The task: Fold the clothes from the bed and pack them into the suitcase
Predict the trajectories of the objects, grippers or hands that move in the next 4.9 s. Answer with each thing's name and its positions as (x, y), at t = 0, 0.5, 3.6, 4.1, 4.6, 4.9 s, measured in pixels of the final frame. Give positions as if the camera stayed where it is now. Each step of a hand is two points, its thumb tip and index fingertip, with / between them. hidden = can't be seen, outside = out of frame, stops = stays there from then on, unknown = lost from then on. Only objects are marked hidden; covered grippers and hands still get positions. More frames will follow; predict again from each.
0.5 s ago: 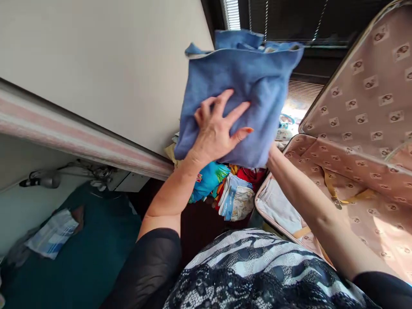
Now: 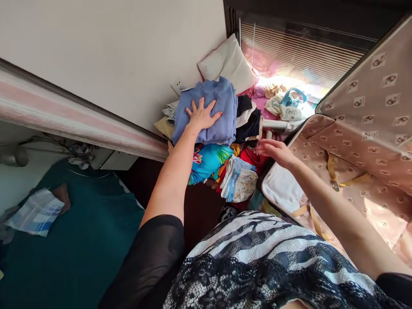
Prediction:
tan suitcase strap: (338, 174) (338, 174) (338, 174) (358, 169) (373, 158) (373, 159)
left hand: (220, 114)/(213, 101) (239, 133)/(233, 124) (280, 195)/(273, 196) (277, 195)/(273, 196) stops
right hand: (262, 146)/(259, 143) (303, 185)/(305, 184) (334, 191)/(339, 192) (368, 173)/(365, 171) (396, 157)/(401, 154) (400, 155)/(397, 152)

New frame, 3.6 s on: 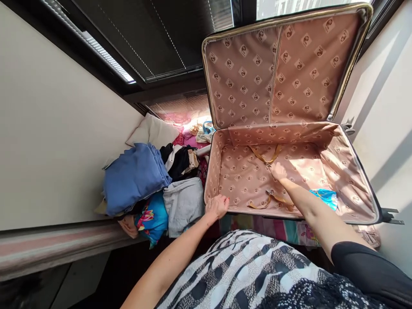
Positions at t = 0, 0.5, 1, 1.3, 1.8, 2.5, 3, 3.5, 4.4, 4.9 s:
tan suitcase strap: (265, 158) (268, 145) (269, 134) (270, 134) (267, 134) stops
tan suitcase strap: (272, 200) (272, 200) (272, 200) (272, 200) (272, 200) (272, 200) (273, 198) (270, 199) (286, 224) (284, 226)
left hand: (227, 199)/(226, 204) (226, 201)/(227, 204) (225, 202)/(227, 203) (225, 202)/(228, 202) (225, 202)/(228, 202) (226, 202)/(228, 201) (227, 201)/(228, 198) (227, 198)/(228, 195) stops
right hand: (268, 168)/(274, 167) (271, 145)/(271, 144) (274, 127)/(276, 124) (274, 125)/(274, 124) (264, 124)/(267, 124) (264, 122)/(271, 120) (267, 192)/(273, 190) (264, 184)/(269, 186) (297, 214)/(299, 216) (291, 211)/(293, 215)

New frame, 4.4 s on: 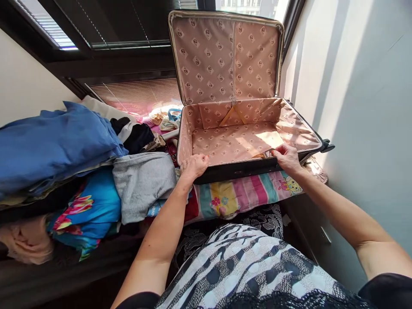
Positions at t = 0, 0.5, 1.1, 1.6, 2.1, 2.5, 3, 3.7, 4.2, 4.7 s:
tan suitcase strap: (265, 154) (264, 154) (259, 157) (252, 157) (238, 156) (238, 156) (238, 155) (264, 155) (264, 156) (260, 157)
left hand: (207, 157)/(206, 161) (207, 156)/(205, 161) (206, 156)/(206, 160) (207, 156)/(206, 160) (207, 158)/(207, 160) (209, 158)/(208, 162) (208, 159)/(207, 162) (260, 159)/(263, 160) (255, 155)/(256, 159) (250, 158)/(254, 161)
right hand: (271, 151)/(274, 153) (267, 153)/(269, 156) (261, 158)/(268, 159) (265, 158)/(268, 164) (267, 160)/(268, 162) (260, 147)/(265, 150) (224, 148)/(228, 145) (267, 159)/(260, 160) (265, 159)/(261, 159) (262, 158)/(257, 161)

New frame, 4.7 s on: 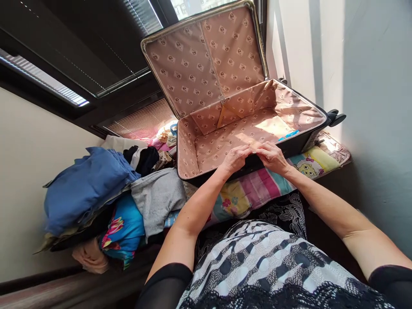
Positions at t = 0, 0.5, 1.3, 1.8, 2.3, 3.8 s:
small bright blue patterned cloth: (288, 136) (288, 136) hidden hidden (235, 195) (235, 196)
left hand: (246, 153)/(251, 156) (247, 155)/(257, 152) (211, 199)/(220, 193) (217, 206)/(223, 203) (215, 232)/(220, 227) (153, 211)/(147, 205)

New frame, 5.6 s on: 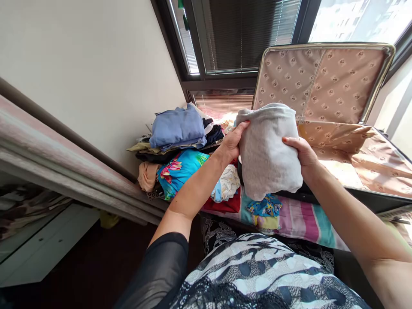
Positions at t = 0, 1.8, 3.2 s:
folded light grey garment: (269, 150) (259, 161) (252, 161)
left hand: (253, 119)/(252, 123) (256, 158)/(260, 150) (167, 146)/(169, 132)
right hand: (280, 140)/(275, 137) (260, 168)/(260, 158) (234, 137)/(236, 135)

